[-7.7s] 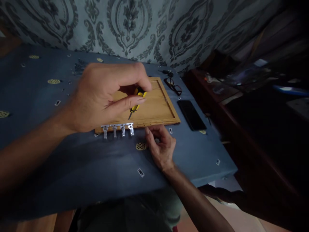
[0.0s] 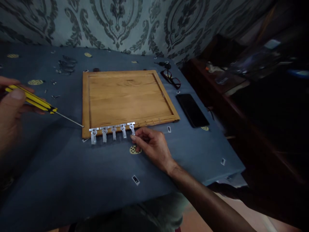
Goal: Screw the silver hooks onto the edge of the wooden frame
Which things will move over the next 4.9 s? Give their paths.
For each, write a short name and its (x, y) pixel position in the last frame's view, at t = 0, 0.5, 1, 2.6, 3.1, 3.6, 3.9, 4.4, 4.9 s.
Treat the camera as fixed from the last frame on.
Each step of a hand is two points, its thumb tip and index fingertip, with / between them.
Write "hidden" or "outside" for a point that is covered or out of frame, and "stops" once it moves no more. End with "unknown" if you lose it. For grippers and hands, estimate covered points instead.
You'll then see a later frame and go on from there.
yellow and black screwdriver: hidden hidden (38, 104) (58, 119) (57, 117) (56, 117) (49, 116) stops
right hand: (131, 137)/(134, 139) (131, 137)/(134, 139) (132, 135)/(134, 138) (64, 79)/(65, 72) (68, 79)/(69, 72) unknown

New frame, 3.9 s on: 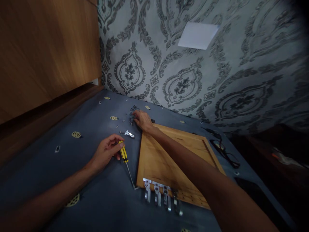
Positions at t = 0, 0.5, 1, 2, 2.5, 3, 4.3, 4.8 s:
yellow and black screwdriver: (124, 155) (124, 155) (124, 155) (128, 211) outside (164, 212) (173, 177) (172, 178)
silver hook: hidden hidden (133, 121) (159, 199) outside outside (192, 205) (193, 205)
left hand: (126, 144)/(124, 142) (126, 144)/(124, 142) (126, 144)/(124, 142) (165, 193)/(147, 197) outside (186, 192)/(175, 196) (184, 190)/(178, 190) (179, 189)/(175, 192)
right hand: (132, 119)/(132, 115) (135, 121)/(132, 121) (131, 120)/(131, 115) (161, 214)/(160, 222) outside outside (190, 212)/(195, 224) (192, 213)/(195, 224)

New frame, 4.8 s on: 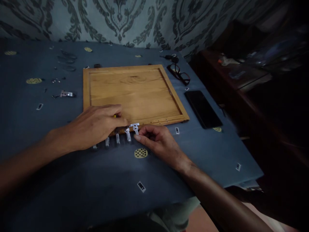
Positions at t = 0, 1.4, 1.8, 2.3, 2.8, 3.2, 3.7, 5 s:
yellow and black screwdriver: (115, 116) hidden hidden hidden hidden (120, 121) (120, 121) hidden
left hand: (119, 122)/(124, 127) (121, 121)/(130, 129) (118, 124)/(127, 132) (116, 124)/(126, 131) (117, 126)/(128, 130) (115, 123)/(129, 128) (115, 122)/(128, 128) (113, 124)/(129, 129)
right hand: (134, 135)/(140, 141) (133, 139)/(140, 142) (135, 139)/(140, 141) (136, 139)/(139, 142) (149, 134)/(137, 127) (147, 137)/(134, 130) (145, 138)/(134, 132) (138, 139)/(133, 133)

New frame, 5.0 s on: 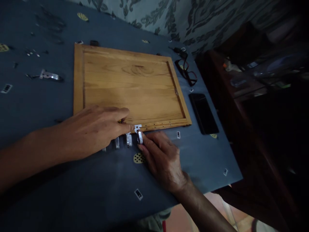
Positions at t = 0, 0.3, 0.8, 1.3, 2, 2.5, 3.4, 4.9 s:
left hand: (111, 124)/(129, 130) (111, 125)/(131, 129) (114, 124)/(131, 130) (130, 137)/(128, 124) (128, 144)/(120, 130) (128, 144)/(120, 131) (73, 58)/(93, 49) (18, 76)/(15, 66)
right hand: (140, 144)/(134, 135) (142, 143)/(134, 136) (140, 143)/(135, 137) (140, 144)/(136, 136) (140, 144)/(136, 136) (140, 145)/(137, 138) (140, 144)/(136, 138) (144, 151)/(137, 143)

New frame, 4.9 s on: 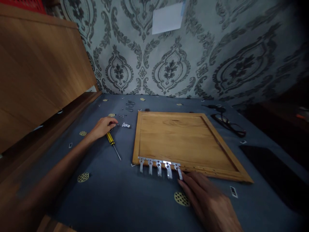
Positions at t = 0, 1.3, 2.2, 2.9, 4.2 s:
left hand: (118, 125)/(117, 122) (175, 158)/(174, 161) (179, 163)/(177, 167) stops

